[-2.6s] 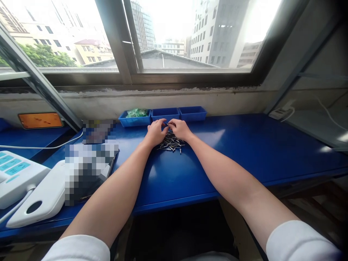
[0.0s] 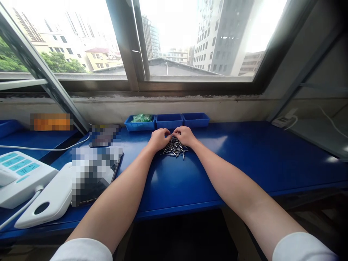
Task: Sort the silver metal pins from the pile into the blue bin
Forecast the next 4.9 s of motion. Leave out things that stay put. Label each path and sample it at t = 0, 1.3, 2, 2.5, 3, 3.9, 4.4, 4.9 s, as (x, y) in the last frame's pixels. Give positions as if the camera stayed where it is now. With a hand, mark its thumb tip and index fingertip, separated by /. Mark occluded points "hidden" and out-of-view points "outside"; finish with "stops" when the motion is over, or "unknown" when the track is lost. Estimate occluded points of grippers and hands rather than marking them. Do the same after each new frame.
silver metal pin: (172, 134) (171, 127) hidden hidden hidden hidden hidden hidden
left hand: (171, 135)/(171, 135) (169, 127)/(169, 130) (172, 136)/(171, 135) (173, 138)/(172, 139) (171, 128)/(172, 129) (168, 125)/(168, 127) (165, 128)/(163, 126) (174, 135)/(169, 131)
right hand: (173, 133)/(173, 135) (176, 127)/(172, 125) (182, 127)/(189, 117) (182, 126)/(189, 118) (178, 127)/(179, 120) (170, 128)/(169, 126) (172, 125)/(172, 117) (175, 126)/(176, 124)

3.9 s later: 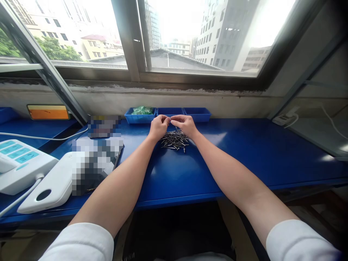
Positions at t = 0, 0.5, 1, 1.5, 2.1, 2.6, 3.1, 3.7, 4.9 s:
silver metal pin: hidden hidden hidden hidden (174, 126) (175, 121) (175, 116) hidden hidden
left hand: (170, 119)/(170, 121) (166, 122)/(164, 120) (175, 129)/(170, 125) (178, 134)/(175, 130) (175, 126)/(177, 124) (170, 123)/(173, 123) (170, 120)/(167, 116) (169, 130)/(166, 130) (173, 125)/(174, 124)
right hand: (171, 122)/(170, 119) (173, 119)/(174, 110) (176, 120)/(177, 118) (177, 130)/(176, 130) (174, 120)/(176, 128) (177, 116)/(175, 122) (179, 117)/(178, 113) (185, 119)/(191, 112) (177, 121)/(177, 127)

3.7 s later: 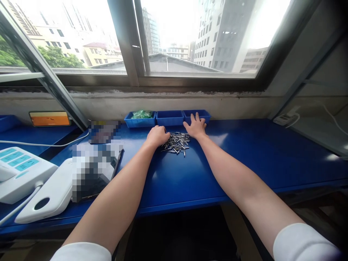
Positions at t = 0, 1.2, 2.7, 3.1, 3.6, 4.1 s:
silver metal pin: hidden hidden hidden hidden (175, 131) (178, 122)
left hand: (169, 133)/(165, 133) (173, 128)/(173, 127) (169, 132)/(167, 132) (172, 135)/(171, 135) (172, 133)/(172, 133) (181, 128)/(177, 130)
right hand: (184, 122)/(191, 115) (176, 124)/(176, 130) (178, 130)/(180, 127) (177, 133)/(176, 135) (176, 131)/(175, 131) (175, 116)/(178, 117)

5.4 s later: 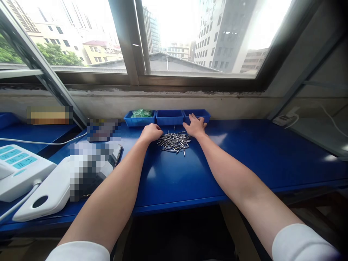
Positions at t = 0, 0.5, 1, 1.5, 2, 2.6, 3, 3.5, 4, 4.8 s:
silver metal pin: hidden hidden (168, 134) (172, 127) (172, 123) hidden hidden hidden hidden hidden
left hand: (162, 133)/(161, 133) (165, 139)/(165, 136) (167, 136)/(165, 137) (170, 129)/(170, 129) (170, 125)/(171, 125) (165, 128)/(165, 126) (168, 131)/(167, 130) (172, 135)/(171, 134) (172, 135)/(172, 134) (174, 128)/(174, 129)
right hand: (183, 123)/(189, 115) (176, 130)/(178, 127) (171, 132)/(172, 131) (174, 126)/(173, 129) (174, 124)/(172, 123) (185, 121)/(191, 113) (184, 123)/(189, 114) (177, 133)/(177, 132) (177, 133)/(176, 134) (174, 120)/(177, 123)

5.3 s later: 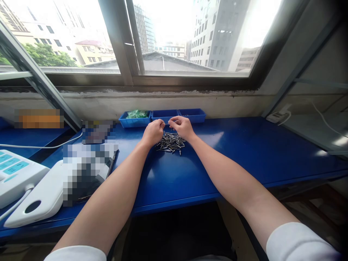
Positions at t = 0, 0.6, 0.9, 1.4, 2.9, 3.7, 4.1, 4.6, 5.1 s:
silver metal pin: hidden hidden hidden hidden hidden hidden hidden (169, 134) (171, 126)
left hand: (163, 124)/(166, 127) (161, 124)/(161, 122) (162, 125)/(162, 124) (167, 133)/(165, 133) (165, 124)/(165, 124) (167, 133)/(166, 135) (166, 136)/(167, 136) (167, 136)/(168, 136) (169, 129)/(171, 130)
right hand: (168, 122)/(169, 123) (179, 123)/(184, 114) (182, 123)/(188, 114) (170, 133)/(172, 130) (170, 123)/(168, 121) (179, 123)/(182, 117) (171, 133)/(170, 132) (169, 134)/(171, 136) (171, 120)/(174, 126)

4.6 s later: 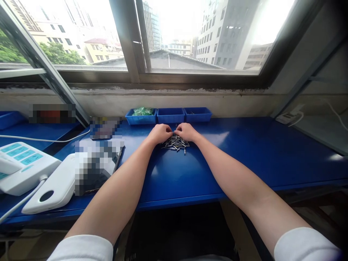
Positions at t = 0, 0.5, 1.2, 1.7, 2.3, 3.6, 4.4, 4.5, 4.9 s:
silver metal pin: (174, 132) (177, 124) (172, 121) hidden hidden hidden hidden hidden hidden
silver metal pin: hidden hidden hidden hidden hidden (175, 128) (173, 124) (173, 124) (178, 116)
left hand: (172, 134)/(172, 133) (174, 127)/(176, 128) (168, 121)/(168, 123) (170, 129)/(169, 129) (172, 132)/(171, 130) (173, 130)/(174, 129) (170, 124)/(171, 127) (170, 124)/(171, 126) (168, 121)/(167, 120)
right hand: (174, 132)/(176, 134) (177, 118)/(180, 124) (175, 120)/(174, 117) (185, 121)/(192, 112) (184, 124)/(186, 119) (176, 128)/(176, 130) (176, 125)/(176, 124) (176, 125)/(175, 123) (181, 121)/(180, 116)

